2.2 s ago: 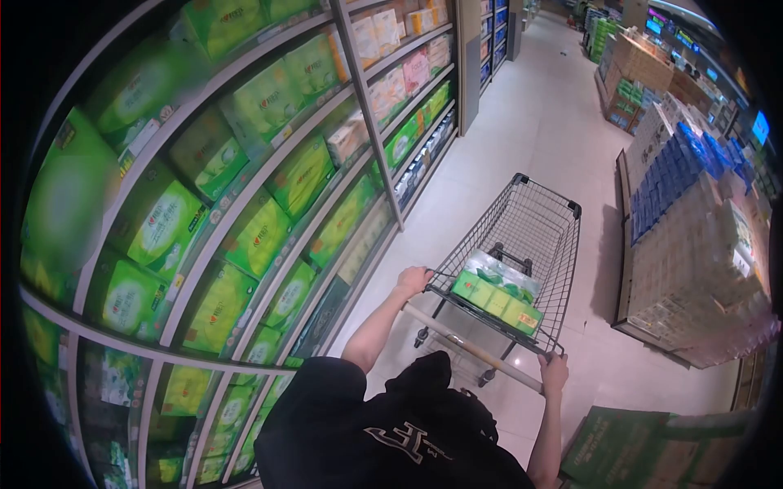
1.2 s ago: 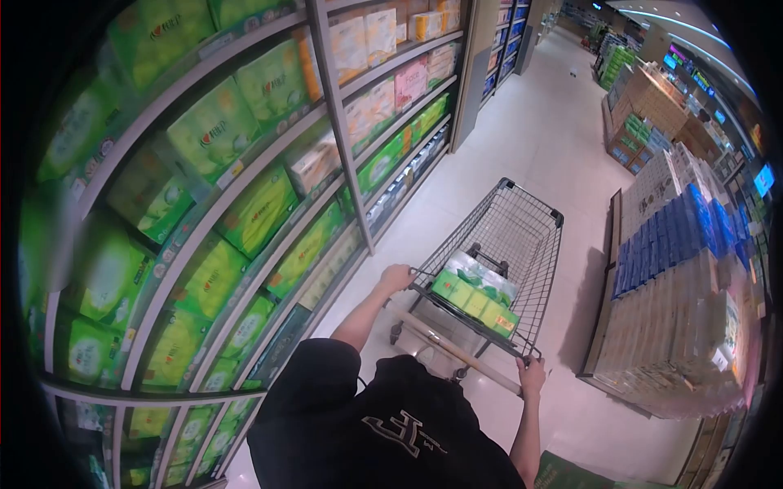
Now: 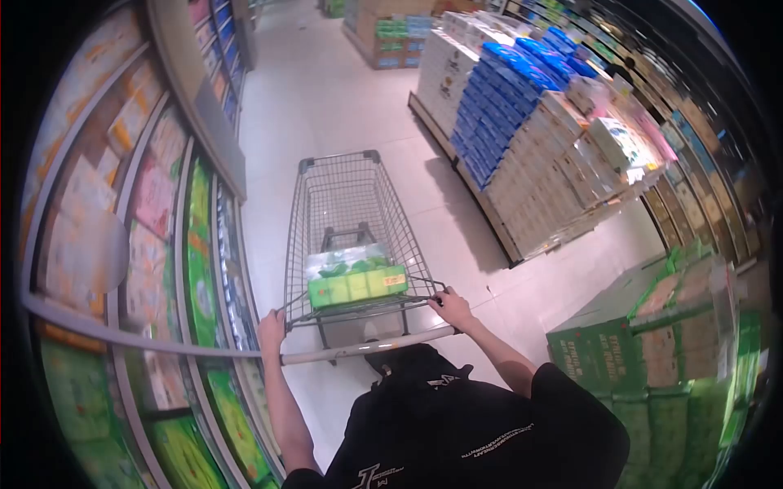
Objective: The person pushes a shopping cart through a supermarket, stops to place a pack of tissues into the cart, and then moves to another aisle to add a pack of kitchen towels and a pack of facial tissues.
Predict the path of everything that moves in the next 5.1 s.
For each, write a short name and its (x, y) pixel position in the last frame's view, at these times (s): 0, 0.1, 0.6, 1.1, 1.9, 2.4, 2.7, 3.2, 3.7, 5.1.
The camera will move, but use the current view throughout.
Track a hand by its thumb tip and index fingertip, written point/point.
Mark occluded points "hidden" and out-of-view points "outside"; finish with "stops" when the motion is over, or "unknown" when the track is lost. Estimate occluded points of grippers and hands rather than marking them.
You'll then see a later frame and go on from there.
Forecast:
wire shopping cart: (350, 238) (346, 235) (349, 203) (370, 177) (397, 142) (421, 130) (434, 122) (448, 112) (455, 105) (460, 94)
lime green tissue multipack: (357, 287) (353, 284) (353, 256) (372, 226) (405, 185) (428, 168) (441, 160) (454, 146) (459, 139) (478, 141)
white tissue pack with green leaf print: (347, 263) (343, 259) (344, 225) (364, 193) (392, 146) (411, 125) (429, 117) (449, 105) (458, 96) (459, 106)
left hand: (281, 311)/(276, 316) (276, 306)/(271, 312) (278, 270)/(274, 273) (299, 233)/(291, 233) (352, 188)/(355, 182) (399, 162)/(400, 162) (423, 155)/(422, 156) (448, 139)/(443, 140) (456, 132)/(453, 129) (418, 74)/(423, 72)
right hand: (429, 302)/(436, 299) (420, 302)/(428, 299) (408, 270)/(416, 272) (432, 228)/(441, 224) (433, 195)/(443, 192) (453, 173)/(478, 166) (472, 162)/(480, 153) (488, 146)/(492, 139) (495, 134)/(496, 127) (446, 107)/(459, 115)

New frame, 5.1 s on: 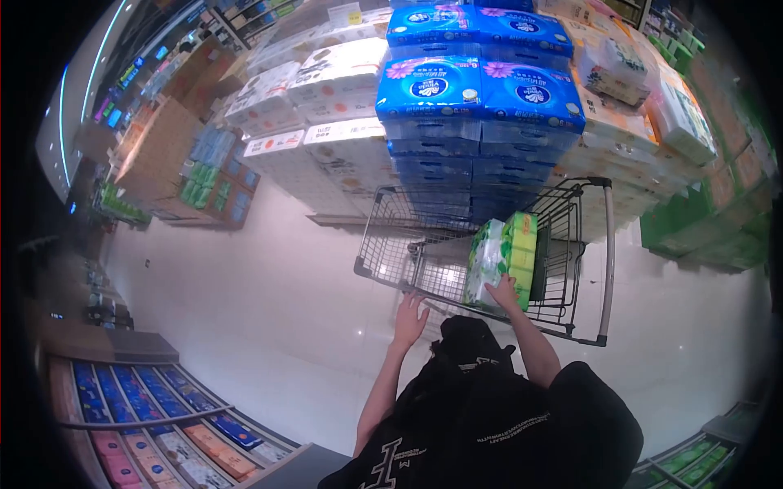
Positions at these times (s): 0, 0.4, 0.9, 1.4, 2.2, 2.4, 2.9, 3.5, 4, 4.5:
white tissue pack with green leaf print: (488, 260) (488, 254) (480, 248) (433, 211) (340, 218) (321, 218) (287, 203) (288, 85) (315, 91) (318, 87)
left hand: (426, 308)/(421, 294) (442, 276)/(440, 267) (437, 261)/(439, 262) (410, 208)/(411, 216) (347, 207)/(364, 213) (325, 211)/(343, 216) (280, 203)/(295, 202) (264, 113)/(279, 113) (289, 115)/(301, 116) (264, 128)/(271, 124)
right hand: (485, 285)/(503, 273) (478, 282)/(503, 270) (486, 266)/(488, 267) (448, 237)/(450, 238) (298, 224)/(296, 220) (288, 235)/(281, 197) (298, 175)/(303, 165) (319, 39)/(322, 39) (345, 51)/(351, 53) (314, 61)/(321, 49)

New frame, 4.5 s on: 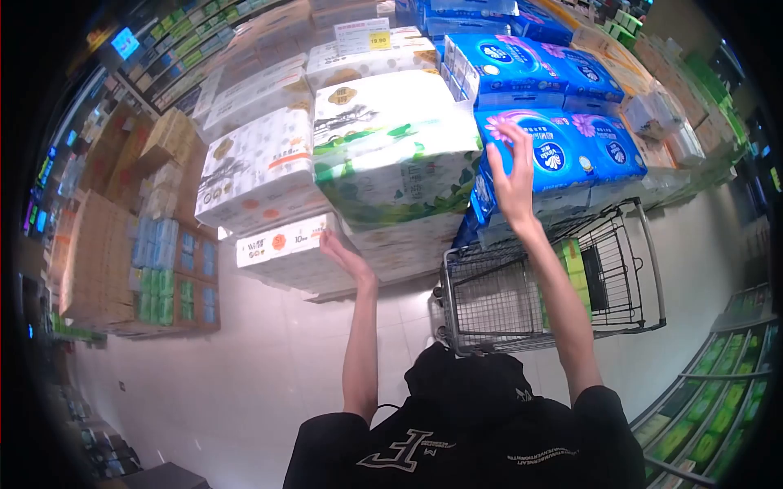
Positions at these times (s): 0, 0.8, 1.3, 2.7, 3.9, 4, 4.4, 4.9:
lime green tissue multipack: (570, 275) (570, 275) (577, 277) (546, 290) (613, 291) (627, 281) (643, 177) (665, 94)
left hand: (328, 241)/(327, 229) (494, 327)/(489, 320) (564, 265)/(556, 254) (514, 270)/(505, 269) (534, 330)/(514, 297) (546, 323)/(522, 292) (629, 207)/(586, 160) (664, 81)/(627, 42)
right hand: (492, 146)/(499, 128) (545, 330)/(553, 323) (575, 315)/(594, 306) (581, 320)/(587, 292) (684, 294)/(680, 244) (695, 288)/(694, 230) (668, 221)/(668, 189) (695, 133)/(689, 115)

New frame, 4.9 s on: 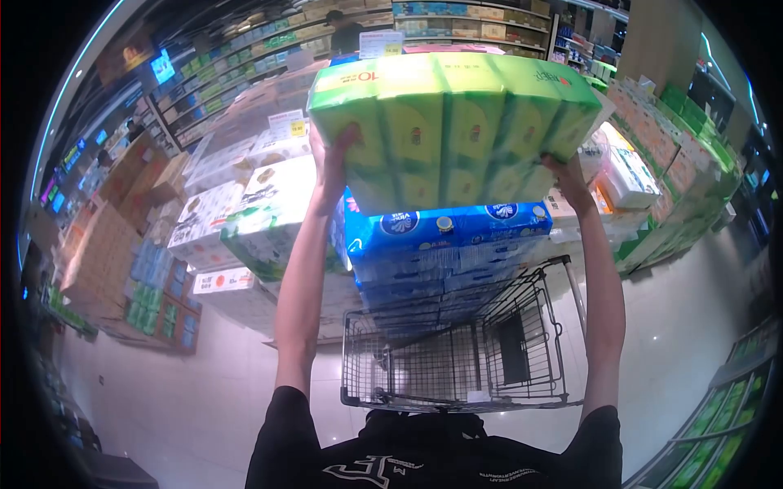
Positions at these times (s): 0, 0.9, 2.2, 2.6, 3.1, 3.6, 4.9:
wire shopping cart: (453, 348) (453, 348) (459, 354) (469, 353) (473, 374) (473, 405) (520, 464)
lime green tissue multipack: (450, 128) (443, 150) stops
left hand: (353, 128)/(346, 109) (392, 184)/(372, 155) (354, 398)/(336, 394) (361, 407)/(338, 403) (359, 421)/(339, 411) (366, 433)/(339, 423) (466, 469)/(463, 447)
right hand: (540, 157)/(541, 139) (503, 165)/(511, 154) (588, 355)/(593, 367) (594, 359)/(596, 372) (599, 384)/(600, 396) (598, 424)/(598, 430) outside

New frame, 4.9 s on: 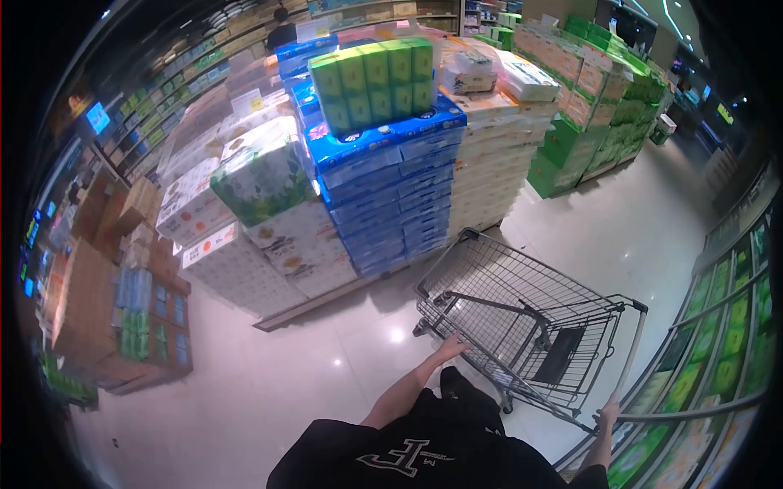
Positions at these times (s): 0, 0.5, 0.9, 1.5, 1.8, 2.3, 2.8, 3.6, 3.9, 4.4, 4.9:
wire shopping cart: (520, 324) (547, 317) (563, 295) (588, 274) (579, 259) (566, 244) (551, 232) (548, 204) (553, 195) (557, 184) (559, 181)
left hand: (472, 343)/(461, 327) (512, 363)/(512, 348) (538, 379)/(544, 365) (528, 334)/(528, 318) (514, 284)/(509, 274) (494, 235)/(487, 222) (478, 213)/(472, 199) (486, 191)/(483, 183) (492, 186)/(488, 181) (501, 174)/(496, 169) (508, 175)/(503, 172)
right hand: (614, 392)/(612, 399) (595, 418)/(607, 419) (569, 400)/(599, 401) (557, 326)/(564, 326) (606, 331)/(621, 326) (573, 316)/(590, 314) (554, 304)/(561, 297) (561, 281)/(565, 272) (569, 267)/(571, 264) (575, 261)/(575, 256) (564, 226)/(567, 226)

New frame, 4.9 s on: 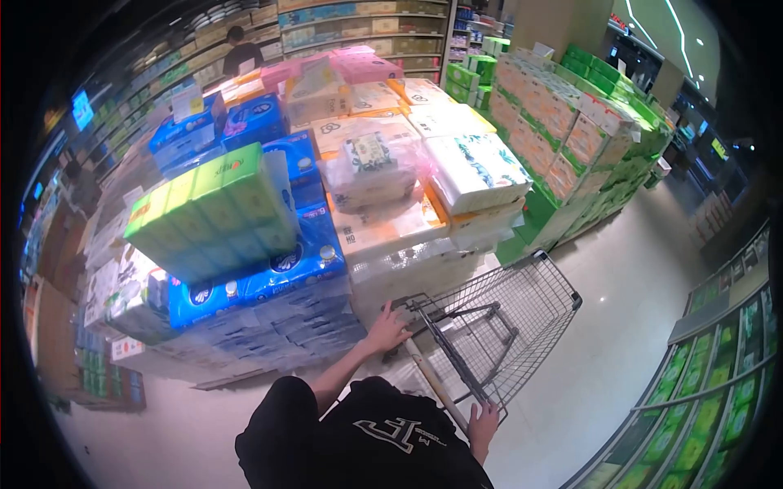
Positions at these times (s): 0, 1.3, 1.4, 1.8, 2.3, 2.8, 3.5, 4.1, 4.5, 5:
wire shopping cart: (492, 333) (492, 307) stops
small pink-wrapped pack with floral label: (373, 169) (375, 168) (375, 166) (377, 175) (492, 272) (497, 318) (472, 338) (477, 342) (485, 342) (485, 344)
left hand: (410, 335)/(407, 325) (338, 173)/(321, 170) (342, 171)/(323, 168) (346, 180)/(322, 171) (473, 264)/(456, 227) (488, 304)/(484, 293) (472, 320)/(466, 321) (462, 328)/(459, 321) (455, 315)/(457, 306) (436, 316)/(433, 314)
right hand: (475, 407)/(482, 402) (432, 158)/(417, 170) (424, 155)/(408, 169) (413, 168)/(419, 172) (538, 286)/(533, 275) (505, 335)/(517, 336) (475, 348)/(487, 348) (479, 355)/(483, 353) (490, 369)/(494, 364) (497, 371)/(497, 368)

